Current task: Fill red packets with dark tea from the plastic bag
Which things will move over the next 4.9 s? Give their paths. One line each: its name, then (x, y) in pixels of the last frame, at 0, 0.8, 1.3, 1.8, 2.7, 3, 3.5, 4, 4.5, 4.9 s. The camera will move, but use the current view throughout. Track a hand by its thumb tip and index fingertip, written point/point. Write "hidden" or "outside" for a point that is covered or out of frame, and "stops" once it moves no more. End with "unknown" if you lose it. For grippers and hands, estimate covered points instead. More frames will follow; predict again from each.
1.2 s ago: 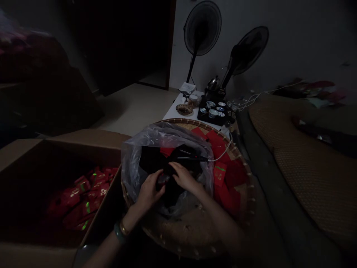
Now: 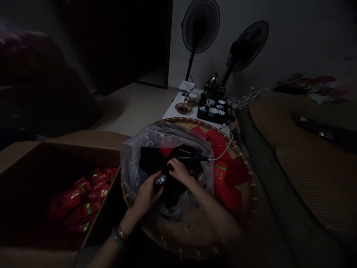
handful of dark tea leaves: hidden (177, 173) (178, 174) (177, 175) (171, 175) (170, 176) (167, 178) hidden hidden hidden
right hand: (171, 171)/(167, 165) (180, 168)/(175, 167) (181, 170)/(176, 168) (178, 168)/(172, 169) (172, 183)/(164, 171) (172, 182)/(164, 170) (169, 183)/(162, 179) (167, 183)/(158, 174) (171, 183)/(164, 177) (168, 182)/(162, 175)

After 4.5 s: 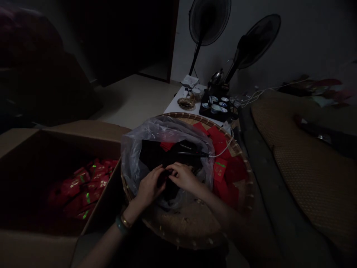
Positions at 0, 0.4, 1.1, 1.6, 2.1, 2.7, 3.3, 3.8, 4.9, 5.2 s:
red tea packet: (163, 178) (163, 179) (162, 179) (163, 180) (173, 179) (178, 181) (182, 180) (180, 178) (184, 161) (186, 166)
left hand: (163, 181)/(165, 170) (163, 181)/(165, 175) (163, 182)/(163, 168) (164, 184)/(164, 169) (173, 190)/(173, 181) (183, 191)/(181, 182) (185, 179)/(182, 175) (189, 176)/(187, 172) (192, 167)/(187, 165) (194, 167)/(189, 166)
right hand: (171, 177)/(165, 171) (169, 176)/(163, 169) (168, 180)/(162, 172) (167, 184)/(168, 182) (177, 180)/(178, 178) (179, 177)/(181, 182) (181, 174)/(182, 175) (184, 168)/(184, 169) (191, 163)/(187, 153) (190, 161)/(187, 155)

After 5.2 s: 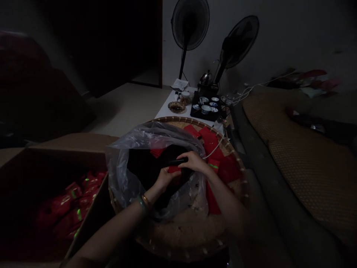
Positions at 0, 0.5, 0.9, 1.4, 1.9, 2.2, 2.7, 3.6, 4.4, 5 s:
red tea packet: (175, 172) (175, 176) (174, 176) (175, 176) (175, 173) (174, 173) (173, 172) (172, 169) (176, 168) (155, 154)
left hand: (182, 172)/(179, 171) (182, 173)/(179, 171) (182, 173)/(179, 171) (169, 161)/(180, 167) (168, 162)/(179, 168) (167, 162)/(178, 166) (171, 163)/(173, 163) (170, 163)/(171, 162) (158, 158)/(165, 158) (156, 162)/(158, 160)
right hand: (179, 167)/(176, 160) (178, 166)/(176, 160) (178, 166)/(176, 160) (179, 165)/(176, 159) (180, 160)/(179, 151) (179, 153)/(178, 148) (174, 164)/(175, 165) (173, 171)/(175, 156) (181, 178)/(181, 169) (154, 154)/(155, 151)

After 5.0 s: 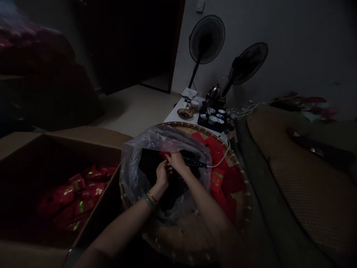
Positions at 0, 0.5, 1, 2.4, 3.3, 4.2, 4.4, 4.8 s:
left hand: (166, 163)/(168, 161) (166, 165)/(165, 160) (166, 163)/(164, 160) (181, 182)/(178, 178) (178, 181)/(176, 176) (169, 174)/(173, 175) (167, 176)/(166, 168) (168, 186)/(173, 176)
right hand: (166, 155)/(166, 153) (162, 154)/(165, 147) (168, 152)/(168, 149) (187, 173)/(187, 161) (187, 172)/(188, 172) (181, 180)/(173, 180) (183, 176)/(173, 178) (183, 175)/(170, 181)

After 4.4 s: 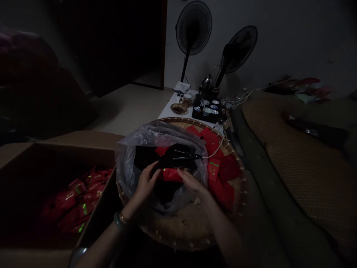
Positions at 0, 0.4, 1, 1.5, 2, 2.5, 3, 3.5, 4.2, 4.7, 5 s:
red tea packet: (171, 175) (166, 176) (159, 177) (155, 176) (154, 176) (154, 178) (158, 179) (159, 180) (156, 177) stops
handful of dark tea leaves: hidden hidden hidden hidden hidden (176, 174) (177, 176) (176, 175) (167, 174) (163, 174) hidden
left hand: (161, 171)/(160, 163) (164, 181)/(167, 170) (159, 178)/(163, 168) (154, 171)/(158, 168) (151, 174)/(154, 170) (152, 174)/(156, 172) (156, 174)/(158, 173) (157, 174)/(158, 172) (156, 175)/(158, 169) stops
right hand: (177, 169)/(168, 172) (175, 168)/(164, 175) (172, 192)/(166, 180) (173, 188)/(169, 182) (174, 178)/(171, 169) (174, 180)/(174, 170) (176, 177)/(175, 171) (181, 168)/(176, 170) (165, 183)/(162, 170) (165, 182)/(157, 171) (165, 178)/(157, 170)

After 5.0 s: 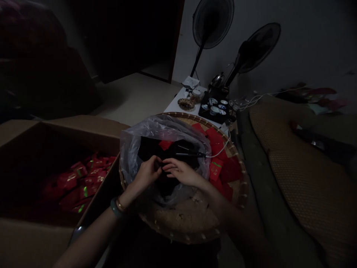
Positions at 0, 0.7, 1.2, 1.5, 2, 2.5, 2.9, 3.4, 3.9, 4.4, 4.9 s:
red tea packet: (160, 169) (161, 172) (167, 169) (171, 171) (173, 172) (171, 177) (174, 175) (172, 179) (173, 175) (174, 175) (176, 163)
left hand: (159, 168)/(161, 162) (160, 168)/(161, 163) (165, 172)/(163, 157) (167, 179)/(166, 174) (174, 180)/(176, 163) (176, 182)/(180, 176) (176, 185)/(174, 181) (176, 172)/(175, 174) (179, 178)/(176, 176) (182, 176)/(178, 173) (183, 165)/(180, 162)
right hand: (170, 171)/(162, 163) (165, 175)/(163, 173) (172, 170)/(173, 171) (181, 168)/(182, 170) (179, 164)/(176, 167) (178, 168)/(178, 161) (181, 161)/(180, 159) (173, 162)/(177, 167) (174, 160)/(178, 166) (176, 157)/(178, 162) (187, 155)/(188, 145)

